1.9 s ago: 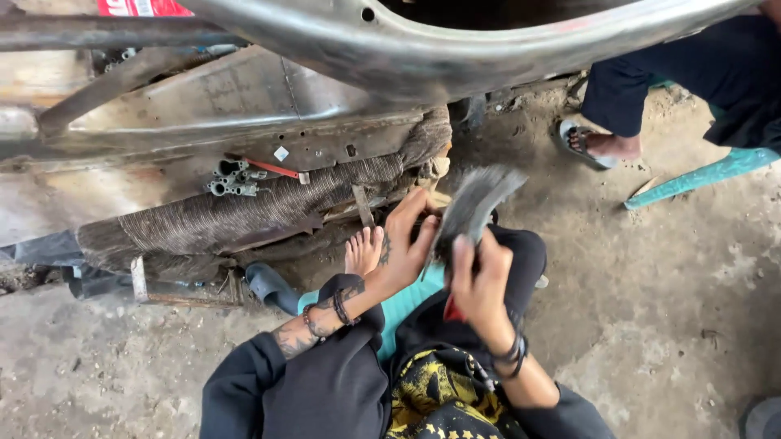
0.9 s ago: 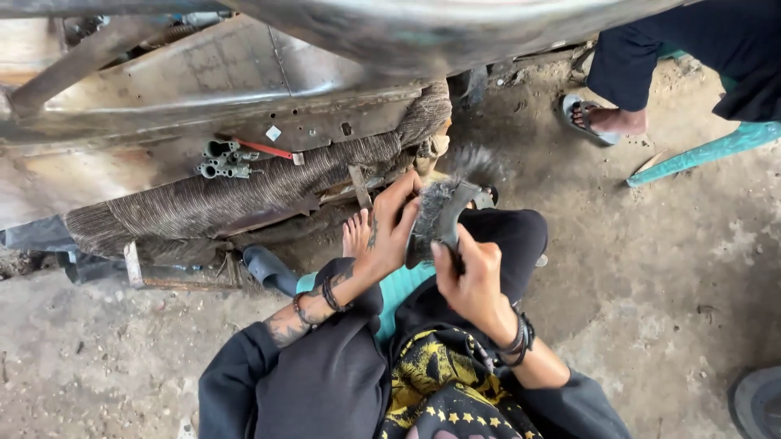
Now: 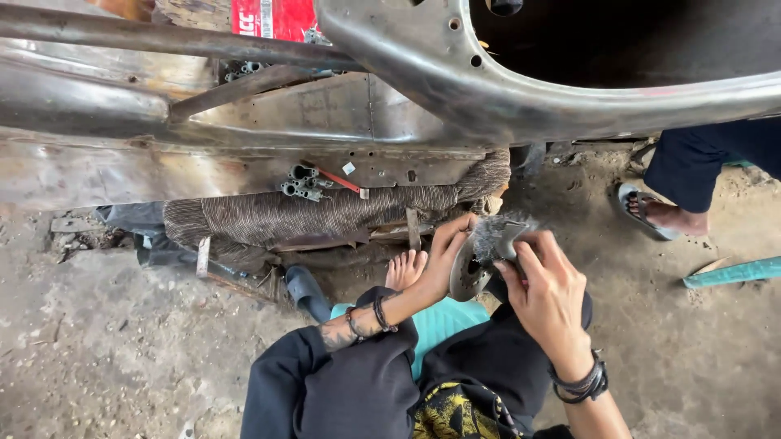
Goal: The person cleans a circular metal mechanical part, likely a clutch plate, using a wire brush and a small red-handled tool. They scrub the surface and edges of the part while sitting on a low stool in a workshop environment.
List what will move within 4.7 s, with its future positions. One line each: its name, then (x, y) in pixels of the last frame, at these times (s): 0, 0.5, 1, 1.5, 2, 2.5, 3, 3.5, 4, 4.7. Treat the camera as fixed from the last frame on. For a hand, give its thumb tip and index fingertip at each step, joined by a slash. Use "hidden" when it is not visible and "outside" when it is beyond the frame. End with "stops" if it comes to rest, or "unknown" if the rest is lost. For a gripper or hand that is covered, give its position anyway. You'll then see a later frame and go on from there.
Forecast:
circular metal clutch plate: (467, 271) (472, 277) (477, 287) (480, 297) (479, 295) (483, 282) (478, 273) (476, 281) (486, 289) (478, 270)
red-handled wire brush: (509, 248) (517, 260) (514, 262) (520, 271) (523, 274) (486, 299) (464, 323) (504, 274) (506, 277) (487, 291)
left hand: (472, 226)/(477, 240) (485, 243)/(483, 254) (485, 248)/(488, 259) (497, 262)/(490, 274) (491, 261)/(482, 274) (489, 248)/(476, 271) (482, 241)/(473, 263) (479, 250)/(476, 256) (486, 253)/(478, 262) (477, 234)/(475, 254)
right hand: (500, 259)/(515, 261) (513, 274)/(524, 278) (514, 273)/(521, 275) (519, 280)/(525, 281) (521, 286)/(527, 289) (497, 297)/(502, 301) (479, 317)/(481, 315) (493, 292)/(492, 305) (492, 305)/(483, 306) (481, 307)/(477, 316)

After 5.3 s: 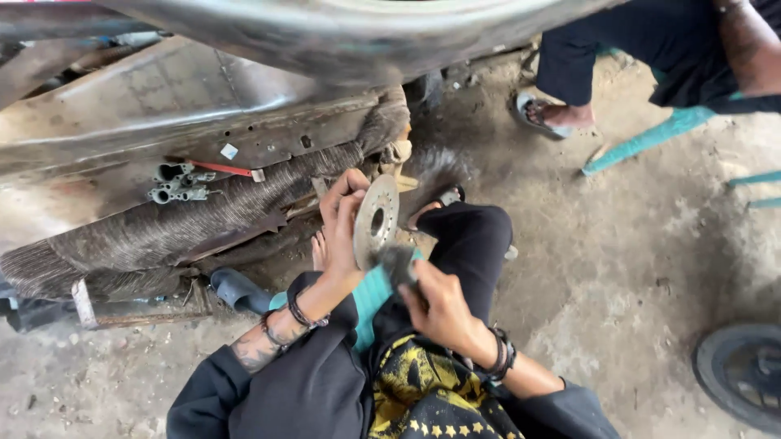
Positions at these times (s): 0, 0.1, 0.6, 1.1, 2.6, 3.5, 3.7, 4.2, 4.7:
circular metal clutch plate: (376, 222) (379, 223) (407, 231) (383, 234) (381, 240) (391, 229) (366, 236) (386, 232) (384, 236)
red-handled wire brush: (402, 270) (407, 253) (412, 263) (397, 251) (435, 204) (389, 244) (379, 266) (383, 252) (393, 262)
left hand: (363, 182)/(366, 209) (363, 182)/(368, 208) (385, 189)/(401, 207) (378, 203)/(376, 224) (366, 212)/(381, 215) (361, 204)/(367, 198) (365, 202)/(376, 203) (368, 205)/(374, 217) (375, 206)/(384, 216)
right hand: (405, 274)/(410, 280) (408, 269)/(416, 274) (413, 274)/(421, 279) (400, 267)/(413, 271) (421, 230)/(434, 243) (386, 262)/(396, 269) (379, 272)/(387, 275) (387, 265)/(394, 263) (396, 272)/(402, 269)

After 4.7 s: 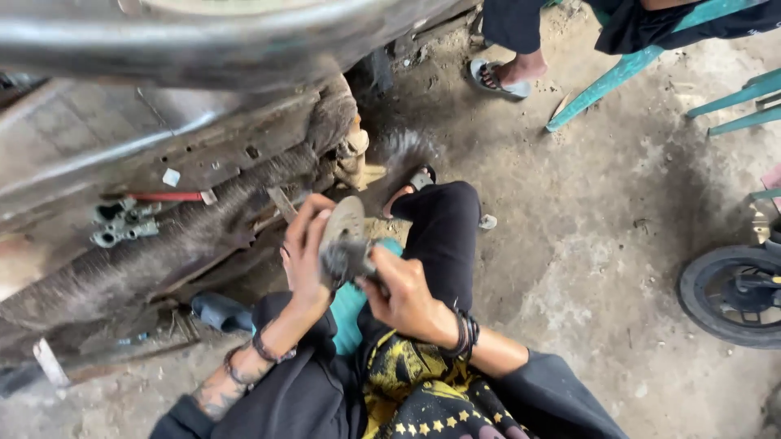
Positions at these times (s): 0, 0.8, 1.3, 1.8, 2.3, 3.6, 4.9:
circular metal clutch plate: (343, 237) (342, 242) (356, 241) (409, 246) (391, 250) (387, 258) (406, 265)
red-handled wire brush: (355, 262) (337, 295) (366, 260) (456, 248) (426, 269) (478, 216) (450, 237)
left hand: (328, 208)/(339, 216) (331, 210)/(347, 214) (350, 207)/(358, 222) (393, 203)/(401, 219) (382, 220)/(384, 238) (376, 215)/(385, 231) (413, 226)/(412, 246)
right hand: (359, 272)/(366, 267) (353, 287)/(359, 284) (377, 269)/(391, 270) (457, 272)/(472, 275) (439, 284)/(452, 287) (465, 241)/(468, 258) (449, 250)/(459, 262)

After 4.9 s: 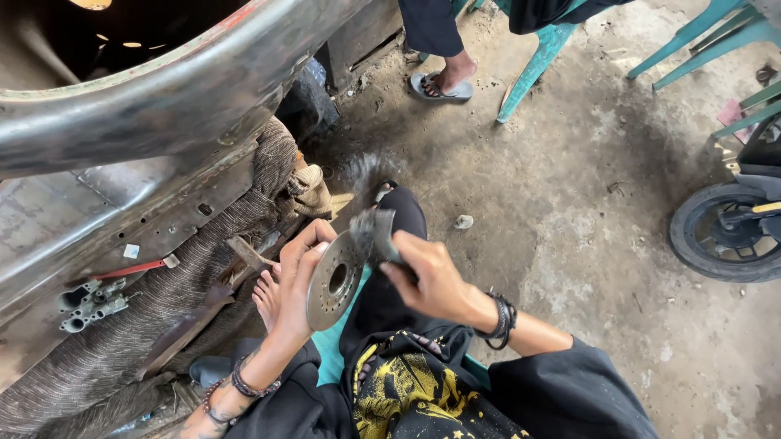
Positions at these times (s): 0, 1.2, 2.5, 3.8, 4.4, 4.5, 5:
red-handled wire brush: (384, 245) (367, 261) (366, 265) (371, 248) (369, 236) (364, 255) (365, 240)
left hand: (332, 242)/(340, 261) (332, 231)/(334, 251) (314, 233)/(328, 244) (333, 234)/(342, 243) (333, 231)/(343, 244) (329, 228)/(339, 243) (320, 227)/(331, 251)
right hand: (385, 258)/(399, 267) (366, 280)/(376, 289) (356, 294)/(359, 305) (367, 276)/(375, 293) (367, 262)/(369, 271) (354, 283)/(355, 285) (361, 269)/(369, 272)

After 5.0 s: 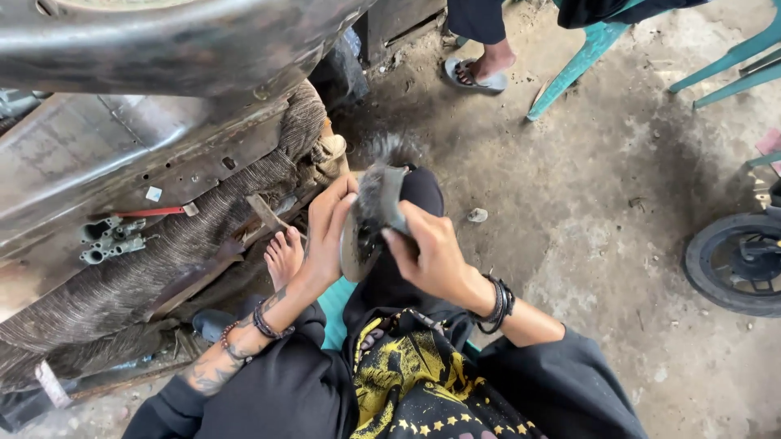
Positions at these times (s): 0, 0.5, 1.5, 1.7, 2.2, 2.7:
circular metal clutch plate: (359, 240) (342, 228) (317, 238) (314, 238) (311, 241) (291, 234)
red-handled wire brush: (390, 210) (353, 272) (336, 187) (339, 170) (328, 189) (336, 190)
left hand: (350, 190)/(356, 215) (330, 188)/(335, 211) (297, 194)/(317, 206) (295, 206)/(318, 207) (300, 208)/(313, 213) (277, 197)/(277, 224)
right hand: (383, 238)/(390, 242) (365, 271)/(379, 274) (334, 228)/(353, 237) (341, 198)/(359, 210) (333, 214)/(349, 226) (335, 223)/(338, 227)

